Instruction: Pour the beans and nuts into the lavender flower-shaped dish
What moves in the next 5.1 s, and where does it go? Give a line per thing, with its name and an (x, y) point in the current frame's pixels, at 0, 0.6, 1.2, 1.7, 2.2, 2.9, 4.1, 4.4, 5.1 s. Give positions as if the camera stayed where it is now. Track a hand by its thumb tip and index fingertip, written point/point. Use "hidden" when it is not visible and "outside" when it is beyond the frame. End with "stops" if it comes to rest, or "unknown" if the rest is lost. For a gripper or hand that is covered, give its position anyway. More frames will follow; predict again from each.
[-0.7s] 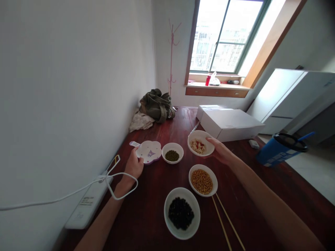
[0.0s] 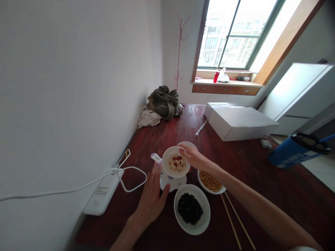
lavender flower-shaped dish: (172, 179) (184, 172) (187, 166) stops
white nut bowl: (176, 162) (185, 157) (191, 148) (238, 148) (237, 151) (235, 156) stops
left hand: (166, 183)/(160, 163) (184, 173)/(172, 153) (173, 166)/(175, 158) (188, 178)/(192, 163) (183, 176)/(183, 164) (178, 167)/(180, 166) (184, 170)/(182, 166) (181, 172)/(181, 167) (178, 168)/(179, 168)
right hand: (177, 149)/(173, 151) (187, 150)/(183, 146) (202, 153)/(193, 142) (243, 143)/(242, 146) unknown

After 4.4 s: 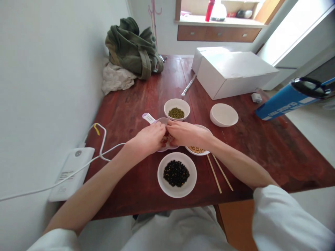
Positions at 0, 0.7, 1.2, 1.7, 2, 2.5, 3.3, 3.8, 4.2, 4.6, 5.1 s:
white soybean bowl: (199, 141) (199, 141) (199, 141) (199, 141) (199, 141) (199, 141) (197, 141) (190, 125) (174, 119) (163, 131) (162, 131)
left hand: (162, 142)/(162, 136) (158, 138)/(160, 137) (159, 139)/(163, 135) (157, 141)/(162, 136) (156, 140)/(161, 136) (162, 139)/(163, 134) (172, 140)/(168, 133) (159, 144)/(158, 128) (154, 138)/(153, 124) (146, 125)/(149, 125) (146, 126)/(150, 126)
right hand: (170, 140)/(169, 137) (172, 133)/(171, 137) (171, 135)/(170, 136) (168, 142)/(168, 136) (168, 135)/(170, 138) (175, 131)/(174, 133) (194, 134)/(196, 132) (185, 110)/(188, 115) (171, 103)/(174, 107) (161, 124)/(160, 119) (158, 133)/(157, 122)

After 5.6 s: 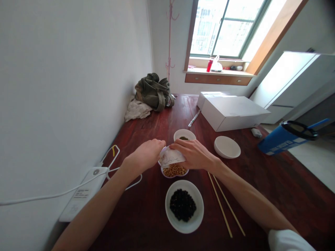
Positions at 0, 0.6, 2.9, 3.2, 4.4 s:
white soybean bowl: (173, 157) (182, 147) (188, 153) (212, 158) (205, 156)
left hand: (160, 151)/(162, 153) (163, 152)/(165, 155) (176, 157)/(180, 159) stops
right hand: (178, 160)/(170, 149) (187, 148)/(182, 139) (191, 150)/(182, 142) (213, 145)/(208, 148) (203, 150)/(199, 149)

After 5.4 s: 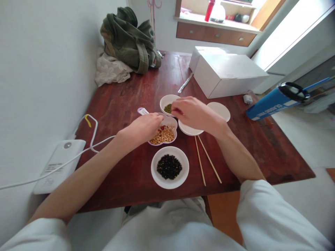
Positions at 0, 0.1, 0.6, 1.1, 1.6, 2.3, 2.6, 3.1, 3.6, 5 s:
lavender flower-shaped dish: (163, 130) (163, 130) (163, 130) (163, 130) (163, 130) (163, 130) (163, 130) (159, 129) (155, 128) (157, 141)
white black-bean bowl: (170, 167) (170, 167) (170, 167) (170, 167) (170, 167) (170, 167) (170, 167) (170, 167) (169, 169) (155, 126)
left hand: (154, 125)/(161, 124) (156, 125)/(161, 124) (155, 128)/(156, 130) (153, 128)/(155, 131) (150, 129)/(154, 132) (152, 129)/(154, 133) (152, 129)/(154, 132) (149, 127)/(153, 130) (146, 118)/(146, 120) (139, 138)/(135, 140)
right hand: (174, 112)/(176, 116) (166, 123)/(164, 126) (161, 132)/(162, 131) (159, 131)/(162, 132) (159, 130)/(161, 132) (161, 132)/(162, 133) (162, 133)/(164, 134) (165, 125)/(166, 129) (171, 156)/(173, 153) (154, 116)/(155, 111)

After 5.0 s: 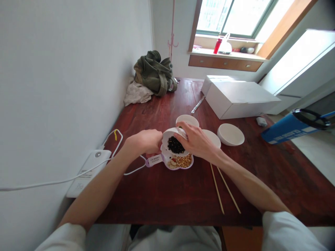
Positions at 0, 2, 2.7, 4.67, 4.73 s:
white black-bean bowl: (175, 142) (214, 175) (206, 193) stops
white mung-bean bowl: (187, 123) (187, 123) (187, 123) (193, 117) (192, 119)
left hand: (159, 152)/(155, 154) (165, 145)/(162, 141) (174, 147)/(179, 147) (181, 151)/(181, 150) (182, 154)/(181, 152)
right hand: (175, 134)/(175, 129) (197, 156)/(194, 162) (192, 184)/(188, 188) (197, 107)/(195, 111) (196, 108)/(193, 111)

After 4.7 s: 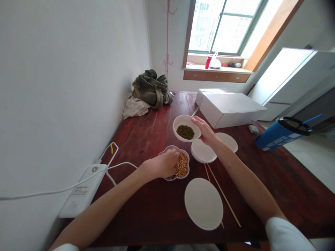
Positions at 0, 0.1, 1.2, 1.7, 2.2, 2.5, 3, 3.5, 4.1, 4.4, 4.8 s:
lavender flower-shaped dish: (175, 163) (175, 163) (175, 163) (175, 163) (175, 163) (175, 163) (175, 163) (178, 161) (176, 154) (172, 146) (171, 147)
white mung-bean bowl: (187, 128) (186, 130) (175, 140) (175, 140) (174, 140) (174, 141) (188, 128) stops
pair of wooden chopsticks: (219, 195) (219, 195) (219, 195) (219, 195) (219, 195) (219, 195) (219, 195) (219, 195) (219, 195) (219, 195) (223, 181)
right hand: (190, 119)/(189, 122) (189, 120)/(187, 123) (178, 135)/(173, 130) (178, 136)/(173, 130) (178, 139)/(172, 132) (178, 139)/(172, 132) (191, 120)/(189, 122) (187, 122)/(189, 119) (227, 171)/(229, 175) (214, 181)/(220, 178) (223, 181)/(225, 184)

